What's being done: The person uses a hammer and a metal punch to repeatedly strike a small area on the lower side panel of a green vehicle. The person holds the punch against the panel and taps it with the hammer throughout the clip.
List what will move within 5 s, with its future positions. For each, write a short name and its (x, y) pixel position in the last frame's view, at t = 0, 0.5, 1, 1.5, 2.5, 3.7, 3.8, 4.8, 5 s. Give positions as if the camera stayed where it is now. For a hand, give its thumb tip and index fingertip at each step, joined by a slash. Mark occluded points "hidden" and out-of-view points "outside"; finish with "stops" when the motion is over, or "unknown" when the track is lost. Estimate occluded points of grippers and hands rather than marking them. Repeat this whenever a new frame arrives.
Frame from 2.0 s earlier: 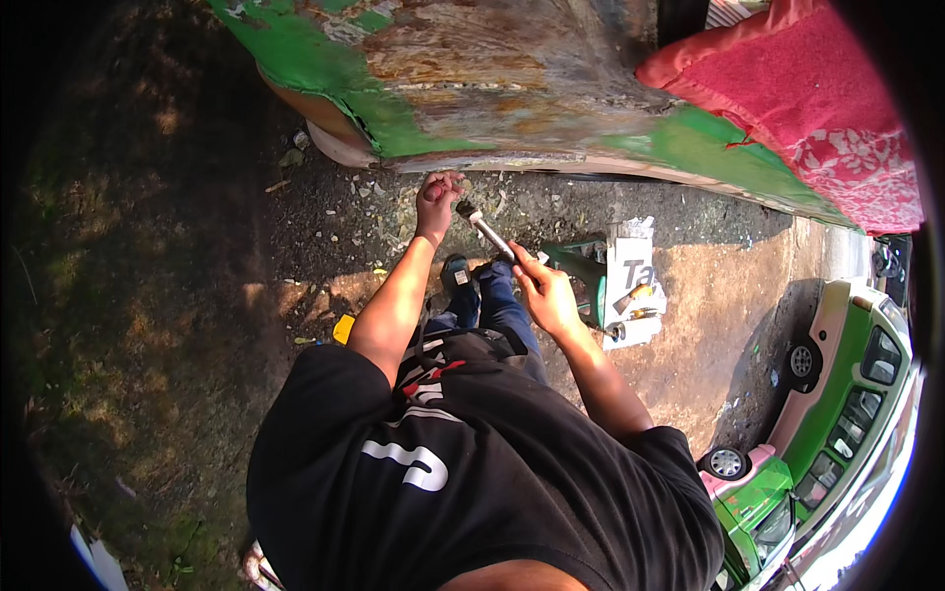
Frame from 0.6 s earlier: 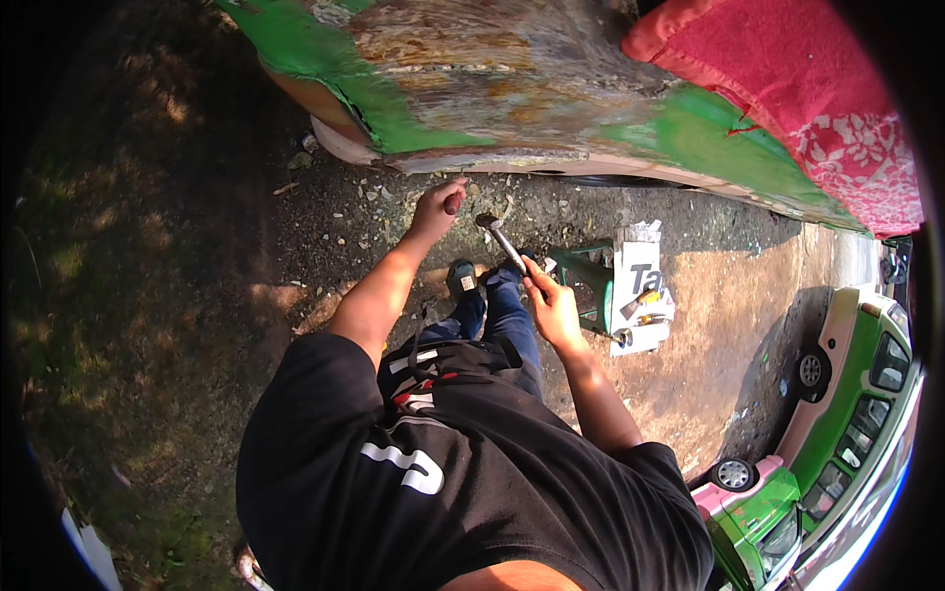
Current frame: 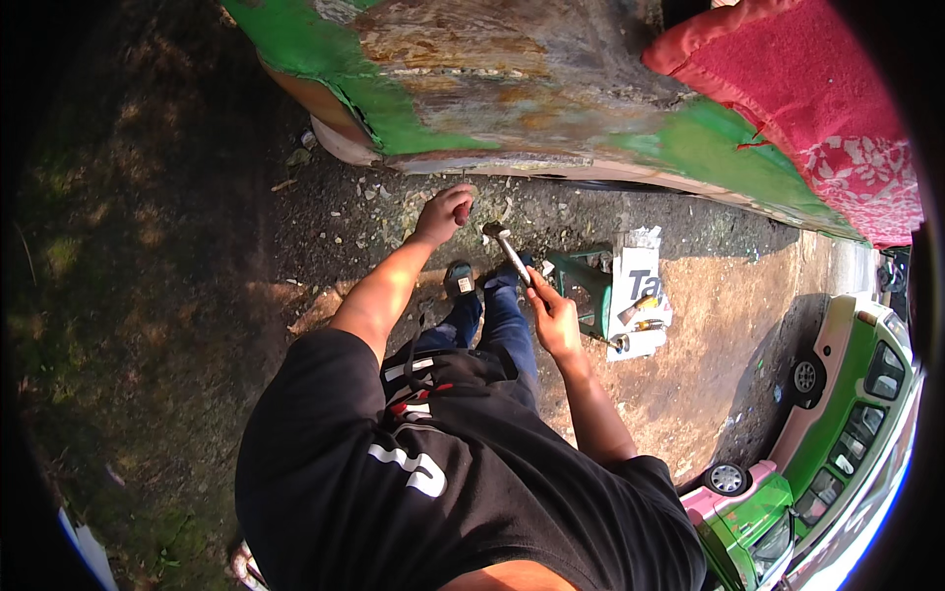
hammer with metal shaft: (514, 257) (483, 238) (486, 232) (480, 224) (531, 257) (500, 196) (494, 193) (541, 231) (525, 232)
red-handled metal punch: (464, 210) (457, 189) (450, 184) (451, 178) (448, 201) (463, 170) (461, 171) (446, 185) (449, 180)
left hand: (462, 209)/(468, 202) (460, 190)/(462, 187) (455, 184)/(461, 179) (461, 180)/(459, 175) (460, 195)/(458, 193) (473, 175)/(469, 167) (472, 179)/(468, 172) (460, 180)/(457, 178) (463, 177)/(461, 176)
right hand: (530, 292)/(532, 270) (502, 277)/(502, 246) (499, 260)/(499, 233) (493, 254)/(494, 227) (549, 288)/(548, 263) (535, 232)/(527, 207) (532, 230)/(523, 206) (557, 266)/(556, 242) (544, 261)/(540, 235)

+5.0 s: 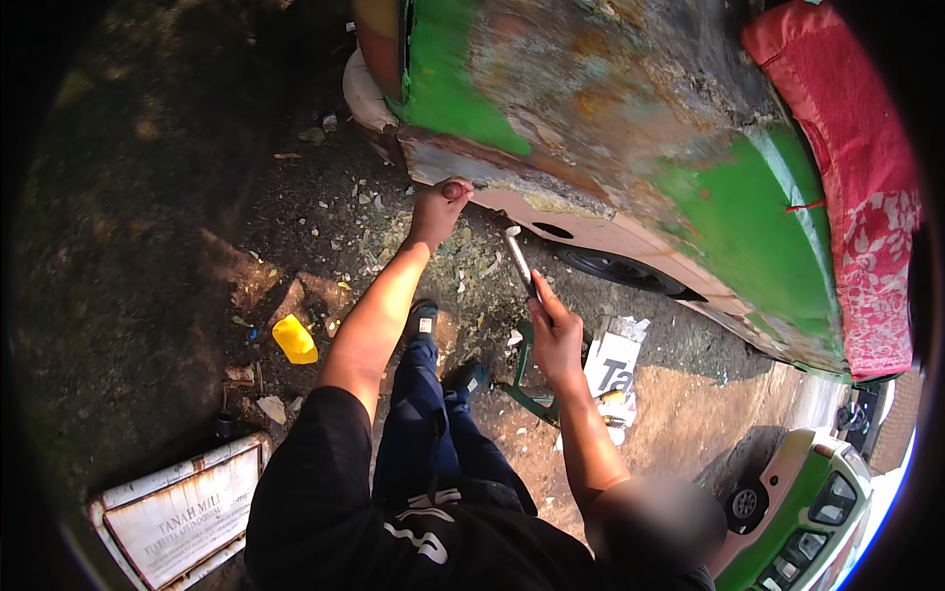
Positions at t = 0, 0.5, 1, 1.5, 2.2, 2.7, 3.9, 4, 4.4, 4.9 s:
hammer with metal shaft: (521, 263) (520, 205) (499, 200) (527, 202) (533, 237) (532, 243) (541, 264) (539, 267) stops
red-handled metal punch: (453, 191) (465, 184) (468, 175) (471, 194) (449, 211) (453, 203) (446, 226) (446, 226) (443, 222) (448, 217)
left hand: (470, 193)/(467, 191) (475, 189)/(474, 187) (480, 179)/(475, 175) (477, 197)/(477, 192) (464, 209)/(462, 204) (469, 202)/(465, 199) (453, 224)/(457, 214) (456, 224)/(457, 214) (457, 218)/(455, 210) (460, 213)/(459, 205)
right hand: (533, 303)/(538, 272) (529, 260)/(531, 225) (525, 252)/(524, 222) (541, 262)/(546, 224) (545, 289)/(550, 256) (543, 293)/(548, 263) (550, 311)/(556, 281) (549, 314)/(553, 284) (547, 317)/(552, 289) (541, 312)/(548, 283)

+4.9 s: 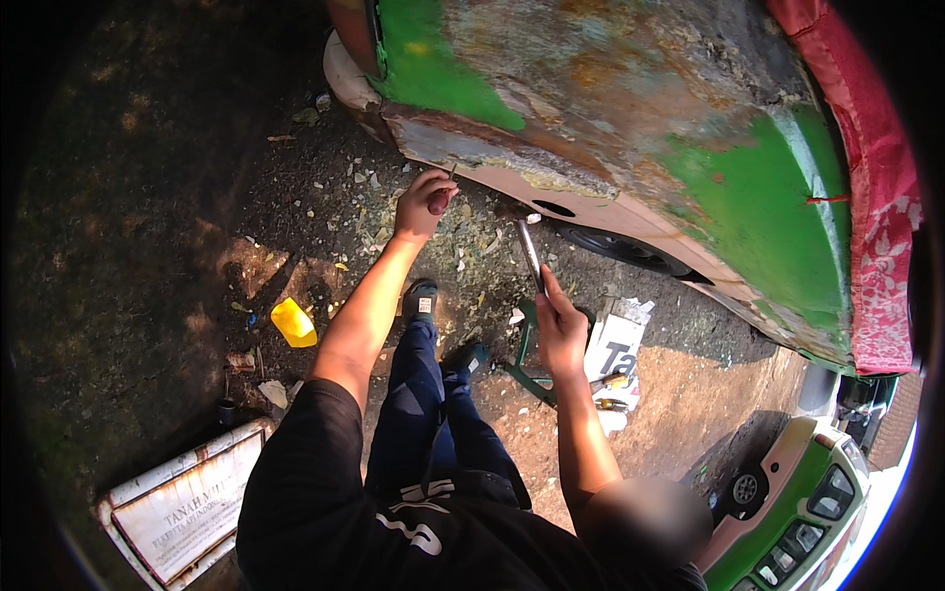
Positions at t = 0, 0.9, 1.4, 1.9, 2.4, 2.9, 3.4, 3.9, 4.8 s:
hammer with metal shaft: (530, 248) (499, 241) (493, 260) (495, 234) (521, 262) (518, 293) (535, 324) (524, 289) (487, 280)
red-handled metal punch: (442, 197) (440, 194) (448, 204) (448, 199) (448, 208) (402, 244) (400, 276) (423, 204) (445, 208)
left hand: (454, 192)/(452, 184) (447, 190)/(447, 183) (456, 200)/(459, 191) (459, 193)/(461, 186) (456, 202)/(456, 198) (421, 241)/(418, 240) (422, 266)/(420, 271) (449, 195)/(436, 199) (464, 201)/(448, 203)
right hand: (538, 298)/(546, 267) (511, 282)/(510, 249) (517, 304)/(514, 273) (509, 286)/(513, 253) (528, 302)/(536, 275) (524, 337)/(524, 319) (529, 350)/(535, 371) (519, 322)/(525, 342) (501, 305)/(513, 312)

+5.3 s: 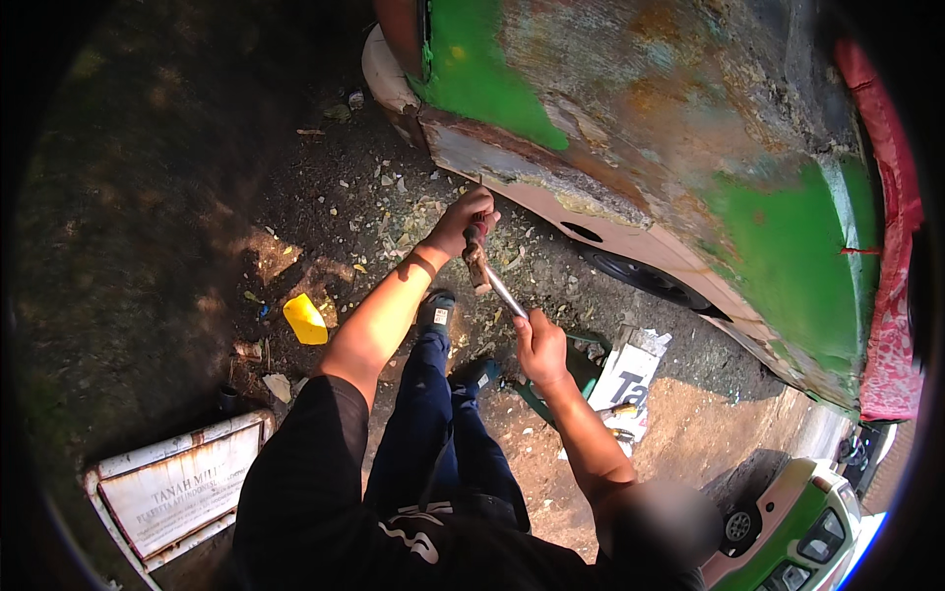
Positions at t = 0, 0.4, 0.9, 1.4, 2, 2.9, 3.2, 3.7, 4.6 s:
hammer with metal shaft: (499, 288) (519, 290) (533, 296) (525, 307) (527, 308) (544, 168) (575, 183) (554, 195) (589, 231)
red-handled metal punch: (478, 216) (467, 211) (477, 225) (483, 222) (464, 193) (495, 165) (499, 164) (515, 169) (459, 184)
left hand: (499, 216)/(483, 216) (487, 207)/(473, 209) (500, 218)/(485, 218) (508, 219)/(492, 219) (499, 186)/(494, 197) (521, 170)/(505, 177) (524, 172)/(506, 179) (533, 172)/(522, 179) (489, 178)/(487, 190)
right hand: (518, 318)/(529, 329) (525, 314)/(536, 328) (537, 328)/(542, 351) (530, 339)/(537, 358) (532, 339)/(541, 358) (572, 228)/(583, 245) (595, 242)/(607, 268) (584, 240)/(598, 260) (606, 287)/(610, 316)

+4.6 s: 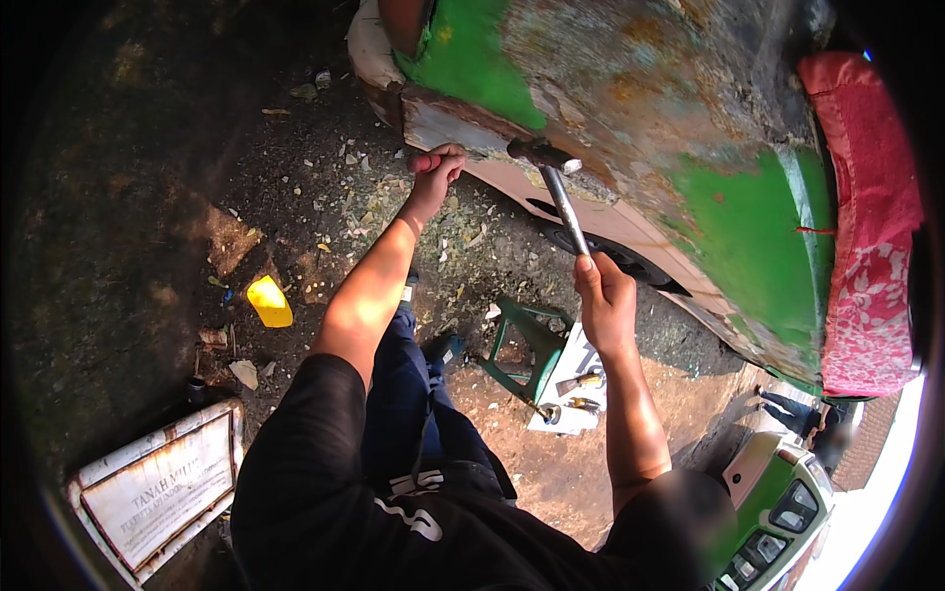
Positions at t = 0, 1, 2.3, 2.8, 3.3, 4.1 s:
hammer with metal shaft: (563, 204) (476, 140) (524, 169) (531, 170) (554, 208) (576, 236)
red-handled metal punch: (433, 161) (456, 143) (471, 157) (472, 155) (466, 259) (471, 207)
left hand: (462, 155)/(460, 167) (480, 143)/(470, 151) (493, 159)/(481, 166) (489, 157)/(477, 164) (473, 236)/(463, 245) (497, 197)/(482, 201)
right hand: (578, 255)/(582, 283) (521, 185)/(514, 154) (558, 230)/(556, 201) (553, 232)/(552, 197) (566, 265)/(571, 233) (579, 299)/(587, 266)

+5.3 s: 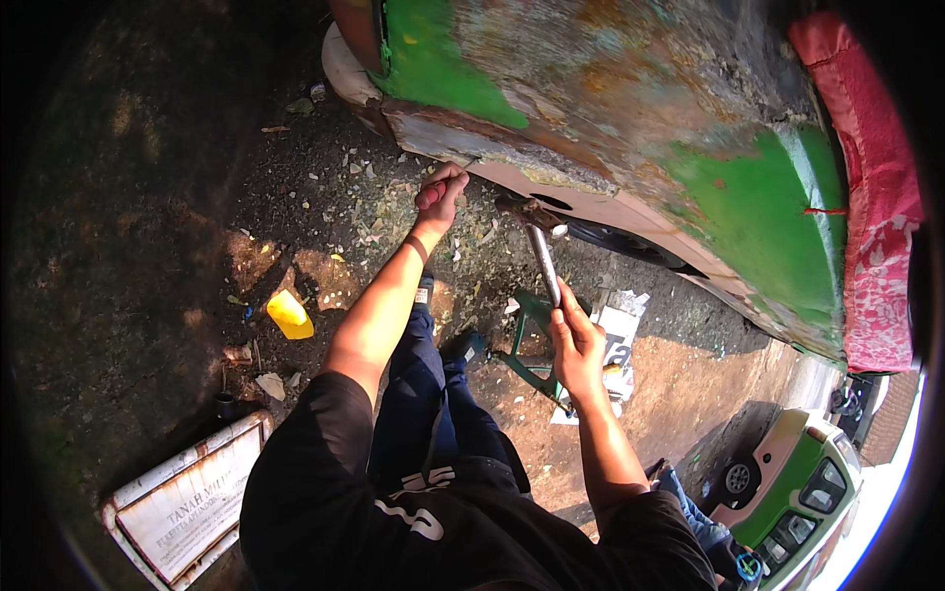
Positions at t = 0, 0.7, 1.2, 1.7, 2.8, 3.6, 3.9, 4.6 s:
hammer with metal shaft: (543, 259) (543, 254) (476, 141) (489, 129) (502, 150) (581, 229) (577, 235) (541, 160)
red-handled metal punch: (437, 191) (434, 184) (450, 143) (455, 142) (461, 146) (473, 235) (463, 224) (457, 150)
left hand: (466, 177)/(460, 189) (462, 171)/(459, 182) (480, 145)/(466, 158) (482, 143)/(464, 152) (484, 147)/(481, 156) (487, 221)/(474, 224) (485, 212)/(472, 215) (483, 146)/(471, 162)
right hand: (552, 314)/(557, 284) (550, 312)/(557, 280) (522, 210)/(511, 167) (532, 201)/(522, 154) (542, 219)/(529, 175) (600, 292)/(603, 257) (592, 297)/(597, 261) (569, 241)/(567, 197)

